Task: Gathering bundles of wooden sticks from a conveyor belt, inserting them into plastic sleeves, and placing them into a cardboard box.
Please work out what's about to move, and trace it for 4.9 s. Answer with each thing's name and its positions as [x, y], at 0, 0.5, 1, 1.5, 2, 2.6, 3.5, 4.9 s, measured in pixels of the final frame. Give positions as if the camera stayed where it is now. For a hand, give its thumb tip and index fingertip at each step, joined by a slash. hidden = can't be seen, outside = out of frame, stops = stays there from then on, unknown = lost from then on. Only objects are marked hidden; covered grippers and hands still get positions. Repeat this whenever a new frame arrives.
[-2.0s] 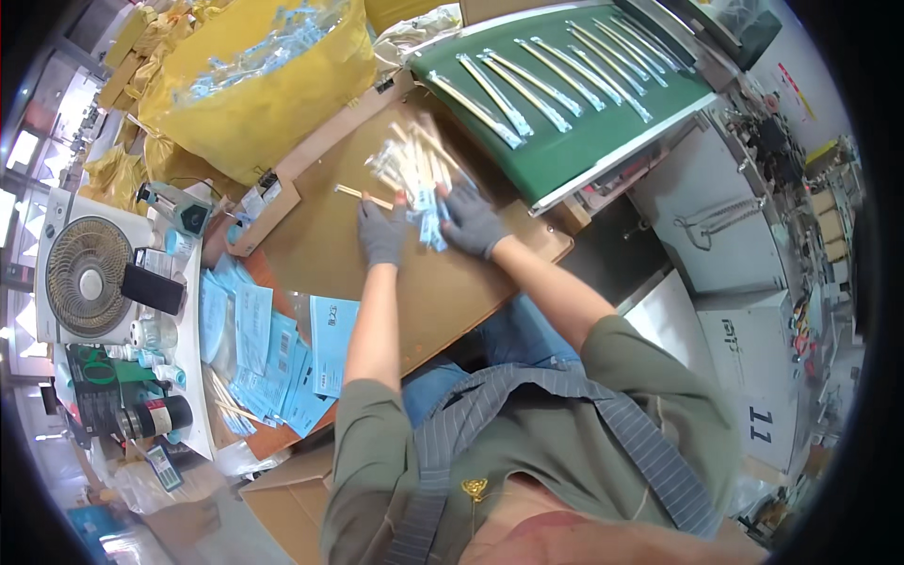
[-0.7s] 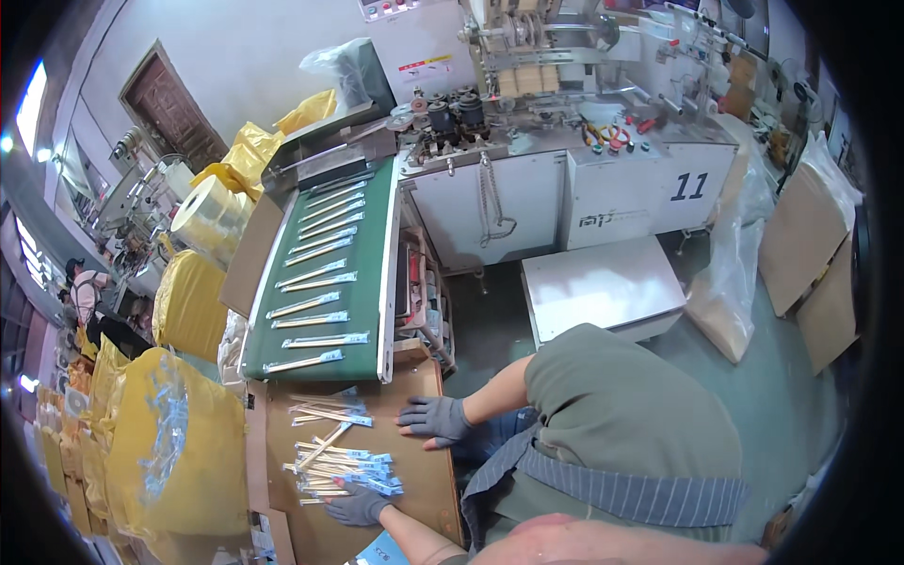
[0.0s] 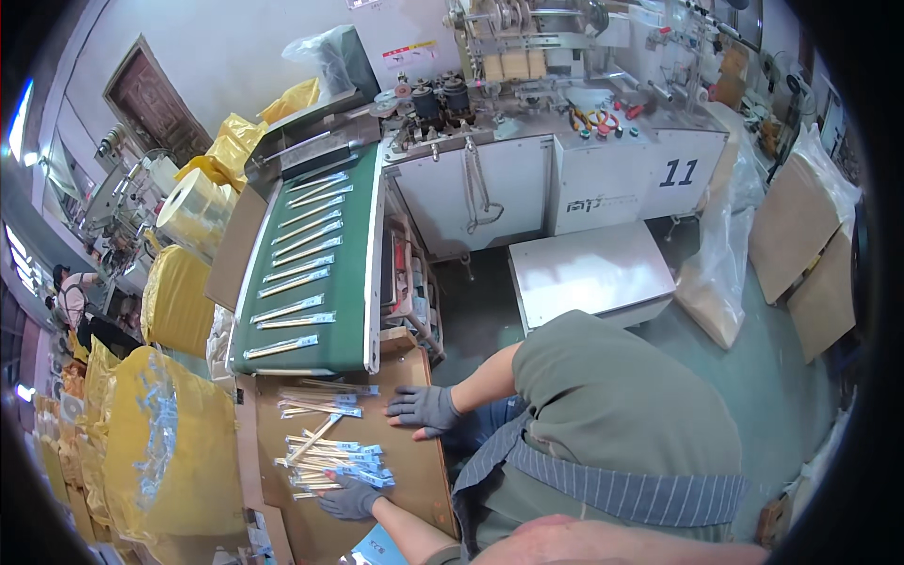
left hand: [326, 475]/[315, 493] [326, 475]/[317, 493] [327, 474]/[317, 493] [328, 472]/[318, 492] [334, 471]/[322, 493] [337, 478]/[323, 497] [351, 471]/[325, 487] [365, 472]/[324, 467]

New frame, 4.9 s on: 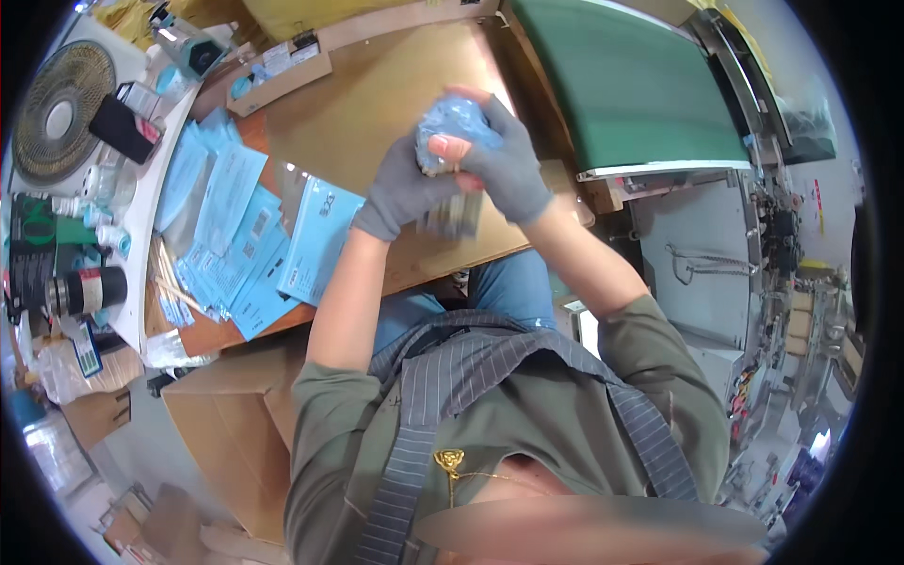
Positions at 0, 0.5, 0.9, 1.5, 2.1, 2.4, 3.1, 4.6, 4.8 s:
bundle of wrapped wooden sticks: [455, 153] [498, 311] [481, 325] [451, 319] [451, 325] [431, 244] [441, 275] hidden hidden
blue and clear plastic sleeve: [311, 237] [311, 237] [323, 246] [313, 244] [407, 323] [438, 282] [429, 378] hidden hidden
left hand: [471, 187]/[454, 125] [370, 271]/[348, 252] [339, 263]/[329, 271] [370, 255]/[361, 261] [442, 356]/[431, 352] [361, 224]/[332, 234] [403, 268]/[403, 209] [230, 274]/[237, 263] [371, 193]/[348, 172]
right hand: [435, 158]/[445, 91] [489, 225]/[485, 239] [456, 239]/[452, 254] [384, 260]/[365, 251] [481, 335]/[477, 319] [509, 174]/[502, 161] [367, 326]/[358, 307] [436, 254]/[435, 216] [474, 230]/[485, 195]

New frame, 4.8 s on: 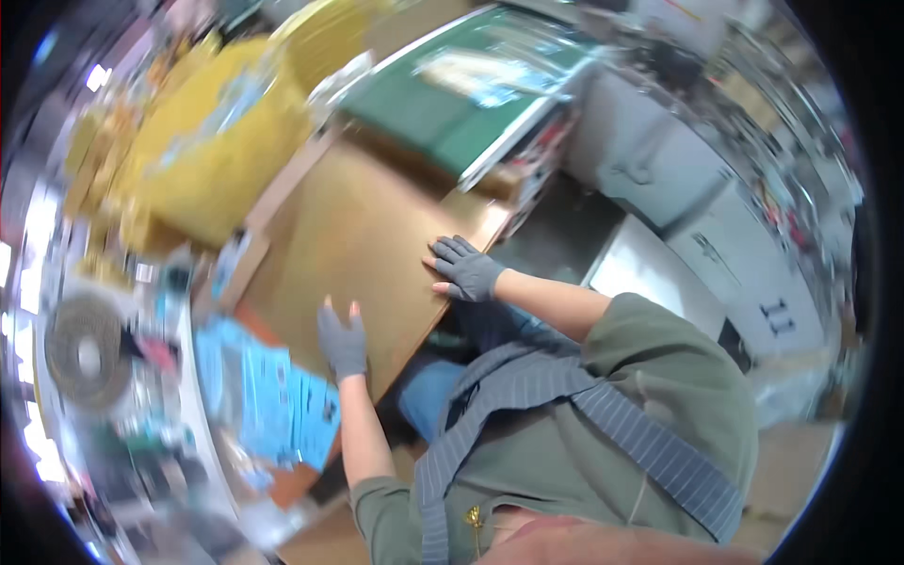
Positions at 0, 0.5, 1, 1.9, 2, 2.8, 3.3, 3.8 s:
left hand: [348, 308]/[325, 302] [318, 281]/[292, 285] [320, 281]/[293, 284] [317, 287]/[292, 291] [317, 289]/[292, 293] [322, 286]/[297, 287] stops
right hand: [441, 287]/[431, 256] [470, 242]/[464, 211] [505, 102]/[541, 105] [525, 71]/[553, 65] [547, 69]/[576, 68] [463, 199]/[462, 192] [439, 250]/[435, 246] [383, 263]/[381, 249]

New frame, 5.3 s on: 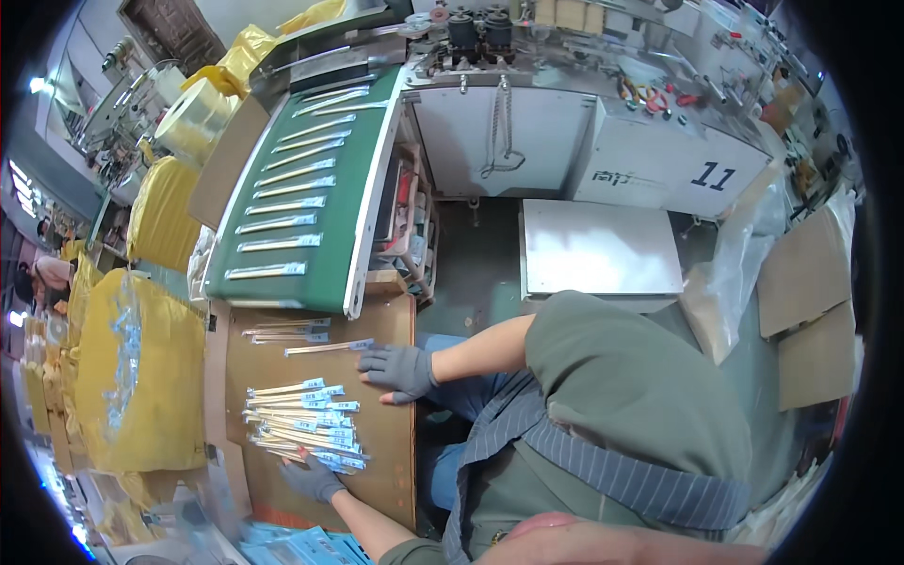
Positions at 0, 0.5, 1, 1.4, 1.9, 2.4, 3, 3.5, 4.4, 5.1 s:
bundle of wrapped wooden sticks: [305, 424] [305, 424] [305, 424] [305, 424] [305, 424] [305, 424] [308, 399] [316, 401] [256, 438] [306, 458]
left hand: [299, 450]/[282, 458] [299, 448]/[283, 459] [300, 447]/[284, 457] [300, 447]/[284, 458] [304, 444]/[284, 455] [320, 433]/[292, 441] [314, 425]/[288, 436] [269, 413]/[287, 401] [278, 447]/[254, 438] [325, 456]/[289, 447]

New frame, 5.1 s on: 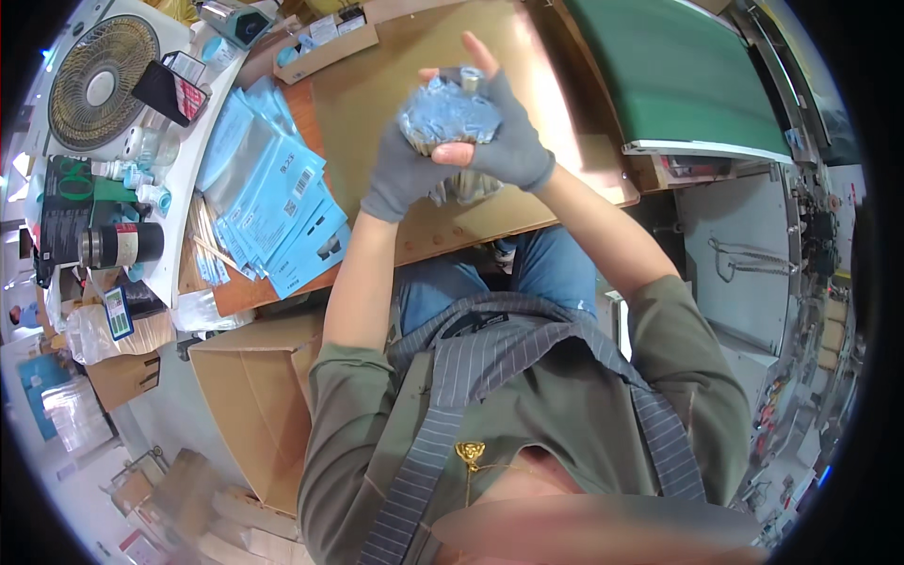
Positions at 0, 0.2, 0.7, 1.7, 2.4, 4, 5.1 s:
bundle of wrapped wooden sticks: [452, 130] [445, 151] [499, 294] [488, 294] [492, 294] [432, 246] hidden
blue and clear plastic sleeve: [261, 181] [261, 181] [250, 183] [355, 207] [392, 196] [411, 301] hidden
left hand: [478, 156]/[464, 106] [477, 190]/[469, 142] [317, 225]/[312, 213] [435, 220]/[434, 228] [437, 249]/[431, 241] [379, 283]/[431, 194] [249, 351]/[246, 342]
right hand: [445, 153]/[469, 54] [429, 177]/[440, 92] [462, 220]/[457, 233] [442, 236]/[416, 220] [440, 235]/[431, 234] [395, 239]/[396, 232] [454, 299]/[435, 270]

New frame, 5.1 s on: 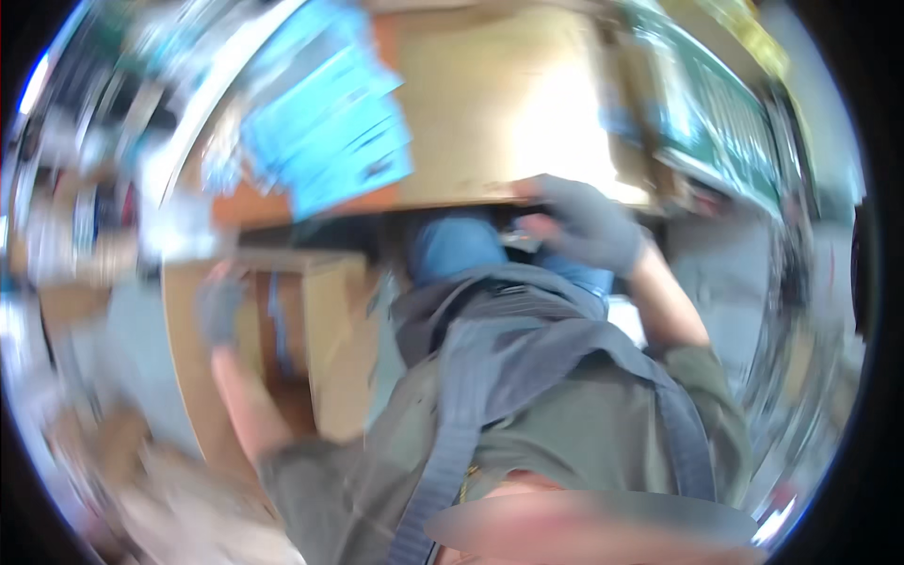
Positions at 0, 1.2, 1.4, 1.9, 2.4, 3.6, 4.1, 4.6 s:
bundle of wrapped wooden sticks: hidden [602, 92] [585, 83] [568, 84] [570, 84] [513, 81] stops
left hand: [228, 286]/[226, 276] [503, 113]/[490, 91] [506, 111]/[493, 90] [517, 117]/[503, 98] [501, 91]/[482, 71] [507, 86]/[484, 64] [499, 68]/[481, 54] [506, 66]/[485, 53]
right hand: [525, 227]/[510, 197] [637, 129]/[634, 130] [582, 102]/[587, 101] [526, 203]/[535, 169] [603, 135]/[627, 113] [558, 165]/[571, 153] [561, 163]/[578, 148] [555, 162]/[570, 152]

